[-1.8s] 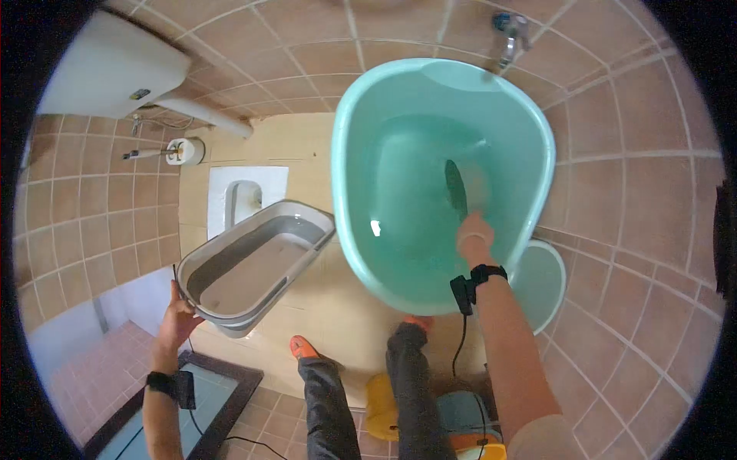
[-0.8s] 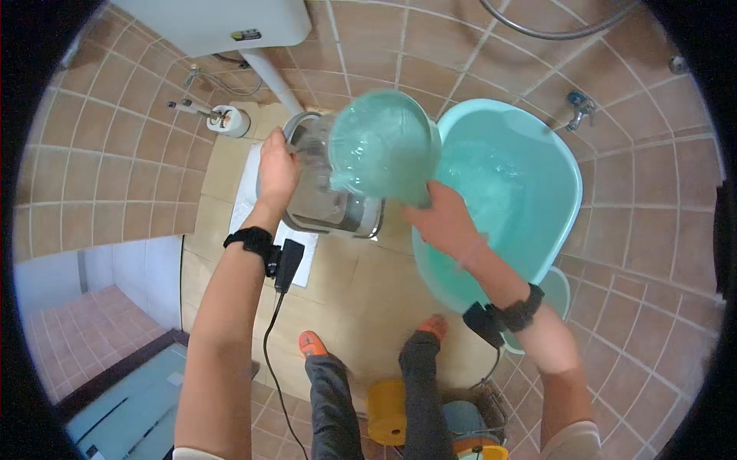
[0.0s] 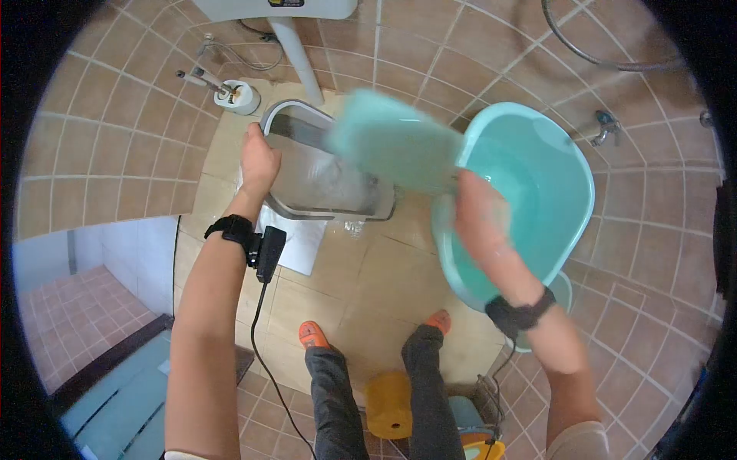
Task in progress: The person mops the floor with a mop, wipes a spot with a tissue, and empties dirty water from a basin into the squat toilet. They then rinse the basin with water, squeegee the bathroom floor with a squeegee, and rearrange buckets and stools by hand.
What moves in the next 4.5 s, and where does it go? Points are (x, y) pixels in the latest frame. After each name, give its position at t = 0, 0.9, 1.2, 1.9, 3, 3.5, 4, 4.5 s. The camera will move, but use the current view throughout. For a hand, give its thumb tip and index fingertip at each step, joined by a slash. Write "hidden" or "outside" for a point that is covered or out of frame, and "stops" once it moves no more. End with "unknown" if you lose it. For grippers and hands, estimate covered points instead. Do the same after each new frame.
gray collapsible basin: (322, 170) (338, 168) (348, 165) (296, 186) (210, 253) (197, 198) (326, 289) (351, 286)
green water ladle: (395, 141) (473, 222) (483, 197) (323, 118) (506, 259) (484, 254) (503, 210) (503, 210)
left hand: (270, 145)/(262, 132) (300, 144)/(296, 124) (316, 137)/(310, 110) (234, 184)/(216, 161) (177, 216)/(175, 192) (241, 190)/(253, 137) (235, 283)/(233, 249) (282, 295)/(271, 278)
right hand: (463, 197)/(464, 185) (486, 257)/(486, 254) (512, 257)/(512, 249) (319, 198)/(330, 180) (507, 302)/(516, 292) (488, 296)/(500, 279) (417, 304)/(428, 296) (421, 291)/(431, 283)

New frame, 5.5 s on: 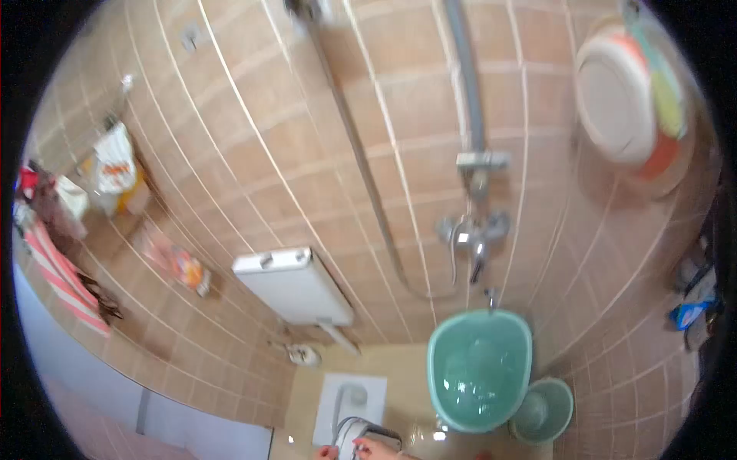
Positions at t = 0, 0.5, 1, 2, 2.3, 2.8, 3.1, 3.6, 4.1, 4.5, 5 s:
gray collapsible basin: (366, 440) (285, 366) (211, 176) (235, 131) (235, 131) hidden hidden hidden hidden hidden hidden
large turquoise tub: (479, 368) (479, 368) (479, 368) (479, 368) (479, 368) (478, 374) (478, 373) (454, 397) (404, 433) (397, 435) (395, 434)
pale green bucket: (541, 411) (541, 411) (541, 411) (541, 411) (541, 411) (541, 411) (541, 411) (541, 411) (541, 411) (541, 411) (511, 423)
left hand: (336, 449)/(335, 449) (184, 309)/(173, 318) (122, 107)/(117, 82) (273, 294)/(255, 270) (366, 413)/(342, 403) (443, 414)/(428, 412) (442, 412)/(432, 408) (404, 426)/(397, 420) outside outside outside
right hand: (356, 454)/(356, 448) (216, 277)/(229, 277) (149, 66)/(156, 75) (412, 255)/(413, 253) (521, 385)/(523, 387) (512, 407)/(522, 397) (507, 406)/(515, 403) (466, 439)/(473, 438) outside (487, 446)/(478, 457) (506, 448)/(506, 448)

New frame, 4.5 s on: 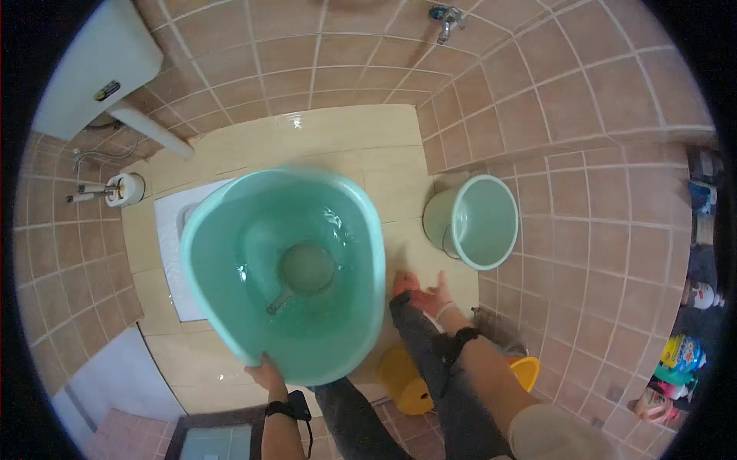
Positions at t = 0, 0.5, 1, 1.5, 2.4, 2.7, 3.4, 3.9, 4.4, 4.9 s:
green water ladle: (305, 270) (305, 270) (305, 270) (305, 270) (278, 268) (262, 259) (253, 225) (364, 144) (413, 80) (265, 322)
pale green bucket: (474, 222) (451, 233) (402, 119) (389, 123) stops
right hand: (441, 273)/(422, 288) (455, 271)/(453, 270) (424, 165)/(424, 167) (290, 295)/(295, 301) (304, 265)/(313, 260) (276, 277)/(285, 282) (318, 239)/(328, 268) (408, 153)/(420, 170) (455, 116)/(431, 122) (303, 333)/(314, 335)

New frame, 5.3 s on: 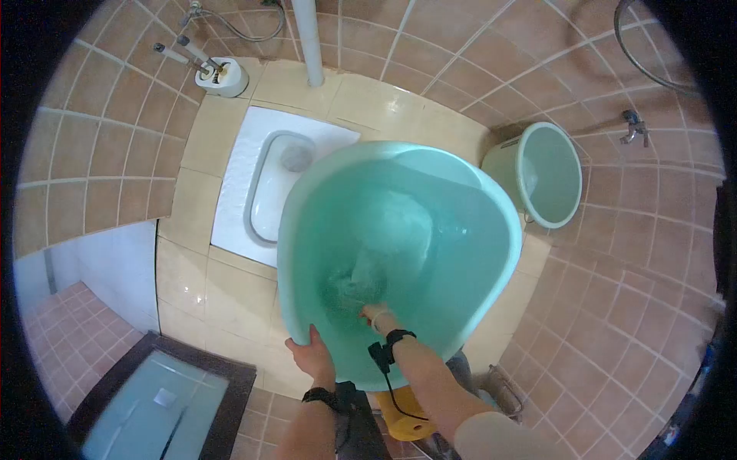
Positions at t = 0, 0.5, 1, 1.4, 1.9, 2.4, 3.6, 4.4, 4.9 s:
green water ladle: (355, 285) (389, 243) (554, 199) (622, 173) (373, 303) (354, 283) (572, 178) (533, 177) (533, 177)
left hand: (312, 329)/(298, 338) (312, 330)/(297, 337) (313, 331)/(297, 338) (312, 330)/(297, 338) (311, 330)/(298, 338) (312, 328)/(299, 337) (311, 329)/(298, 338) (312, 333)/(295, 336) (324, 347)/(316, 340)
right hand: (363, 315)/(368, 316) (403, 291)/(410, 281) (572, 268)/(576, 267) (621, 232)/(618, 226) (417, 334)/(420, 337) (372, 301)/(378, 297) (575, 232)/(573, 229) (521, 257)/(514, 261) (475, 324)/(489, 318)

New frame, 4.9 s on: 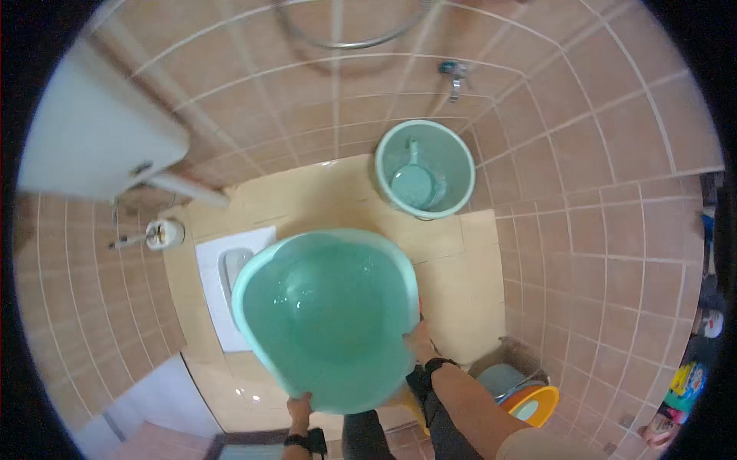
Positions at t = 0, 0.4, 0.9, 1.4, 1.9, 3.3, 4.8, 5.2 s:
large turquoise tub: (328, 319) (344, 276) (357, 262) (365, 256) (384, 257) (312, 344) (300, 318) (370, 290)
left hand: (307, 392)/(303, 389) (323, 357)/(311, 356) (405, 300)/(373, 315) (427, 276)/(397, 286) (499, 230)/(466, 247) (261, 407)/(259, 400) (283, 432)/(283, 422) (323, 430)/(322, 414)
right hand: (406, 334)/(422, 323) (437, 290)/(450, 276) (466, 271)/(468, 264) (483, 263)/(479, 261) (495, 250)/(489, 252) (278, 332)/(282, 328) (227, 422)/(224, 412) (240, 391)/(242, 387)

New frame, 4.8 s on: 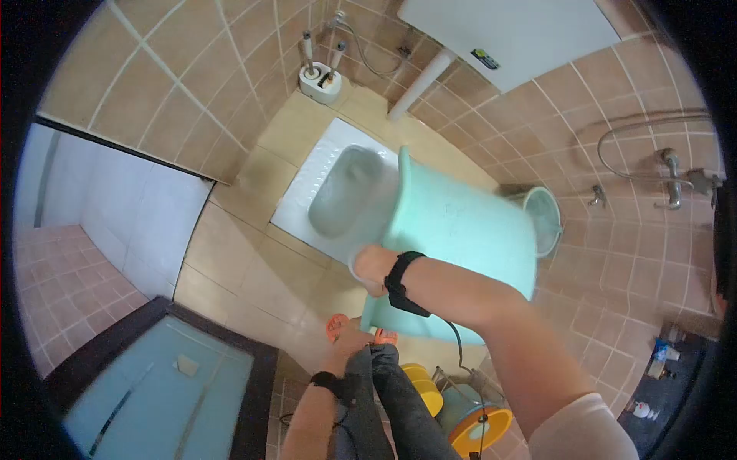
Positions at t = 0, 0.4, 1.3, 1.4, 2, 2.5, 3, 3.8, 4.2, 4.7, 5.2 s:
large turquoise tub: (453, 247) (507, 262) (464, 295) (483, 299) (514, 328) (507, 329) stops
left hand: (372, 339)/(370, 328) (434, 347)/(437, 332) (471, 387)/(472, 371) (487, 391)/(492, 374) (484, 383)/(480, 373) (383, 414)/(375, 401) (321, 429)/(323, 422) (513, 434)/(512, 431) outside outside outside
right hand: (381, 292)/(382, 280) (400, 269)/(397, 267) (503, 361)/(502, 361) (514, 370)/(513, 370) (515, 385)/(527, 384) (463, 392)/(458, 390) (479, 307)/(475, 304) (361, 179)/(365, 179) (363, 401)/(357, 394) (443, 428)/(440, 418) outside

